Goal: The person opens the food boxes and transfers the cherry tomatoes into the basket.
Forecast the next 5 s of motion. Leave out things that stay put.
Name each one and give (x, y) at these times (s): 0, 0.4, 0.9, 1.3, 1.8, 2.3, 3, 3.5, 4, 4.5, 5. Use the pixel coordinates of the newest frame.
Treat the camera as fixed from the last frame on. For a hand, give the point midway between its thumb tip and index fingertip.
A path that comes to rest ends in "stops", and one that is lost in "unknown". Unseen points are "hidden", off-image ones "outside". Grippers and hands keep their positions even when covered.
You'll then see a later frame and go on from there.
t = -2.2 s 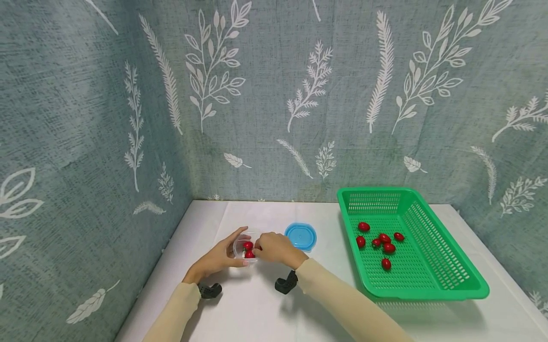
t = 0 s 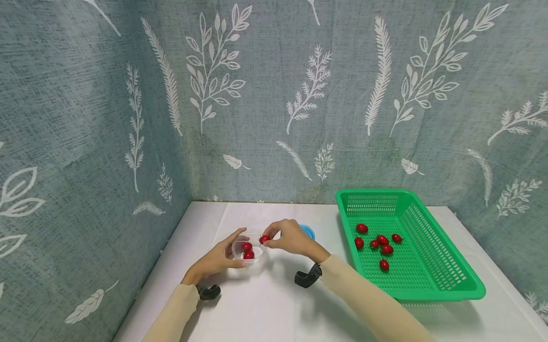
red cherry tomato: (265, 239) (274, 233) (292, 228) (308, 223) (328, 218) (347, 216) (374, 214) (386, 219) (387, 237) stops
right hand: (256, 241) (266, 235) (283, 229) (299, 225) (319, 221) (338, 217) (365, 215) (376, 220) (379, 221) (367, 217) (342, 213)

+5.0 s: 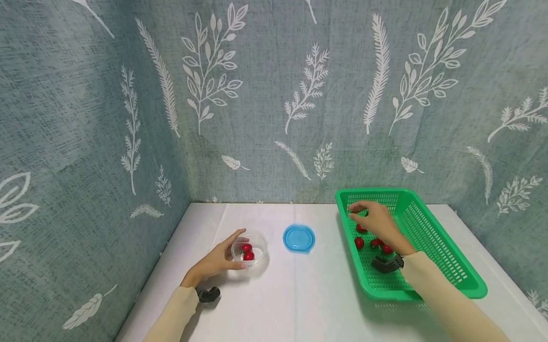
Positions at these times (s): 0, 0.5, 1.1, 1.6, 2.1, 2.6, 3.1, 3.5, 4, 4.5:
right hand: (341, 212) (312, 216) (282, 226) (260, 234) (250, 243) (245, 247) (240, 250) (241, 255) stops

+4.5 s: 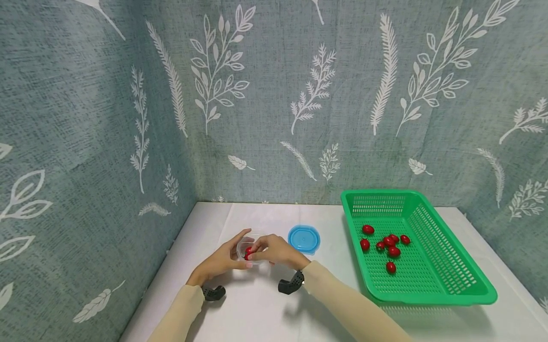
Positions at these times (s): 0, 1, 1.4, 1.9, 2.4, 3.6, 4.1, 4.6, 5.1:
red cherry tomato: (249, 252) (256, 247) (263, 242) (273, 233) (287, 227) (325, 218) (339, 215) (355, 214) (368, 214)
right hand: (244, 255) (248, 247) (253, 243) (264, 235) (277, 229) (315, 220) (329, 215) (345, 214) (358, 213)

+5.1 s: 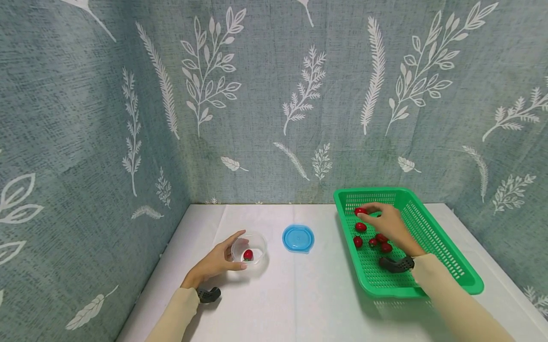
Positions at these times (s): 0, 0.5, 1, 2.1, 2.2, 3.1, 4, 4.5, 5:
red cherry tomato: (360, 212) (371, 213) (372, 219) (366, 237) stops
right hand: (351, 211) (360, 213) (364, 217) (332, 212) (326, 212) (285, 222) (253, 243) (248, 248) (243, 251)

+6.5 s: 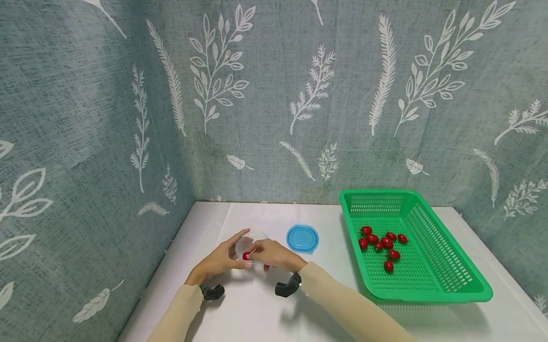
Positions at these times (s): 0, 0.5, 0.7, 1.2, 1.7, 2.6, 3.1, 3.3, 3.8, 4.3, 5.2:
red cherry tomato: (247, 256) (247, 254) (250, 251) (257, 246) (263, 243) (286, 233) (301, 228) (306, 226) (325, 222) (340, 222) (373, 223)
right hand: (240, 255) (240, 256) (242, 251) (248, 246) (253, 244) (276, 234) (292, 229) (298, 227) (315, 224) (331, 223) (364, 221)

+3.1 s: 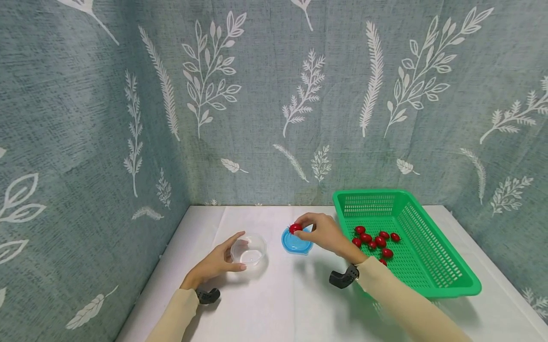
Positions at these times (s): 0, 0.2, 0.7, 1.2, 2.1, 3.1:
red cherry tomato: (295, 229) (300, 226) (319, 222) (334, 222) (366, 222) (373, 238)
right hand: (287, 230) (292, 228) (309, 225) (325, 223) (357, 221) (363, 238)

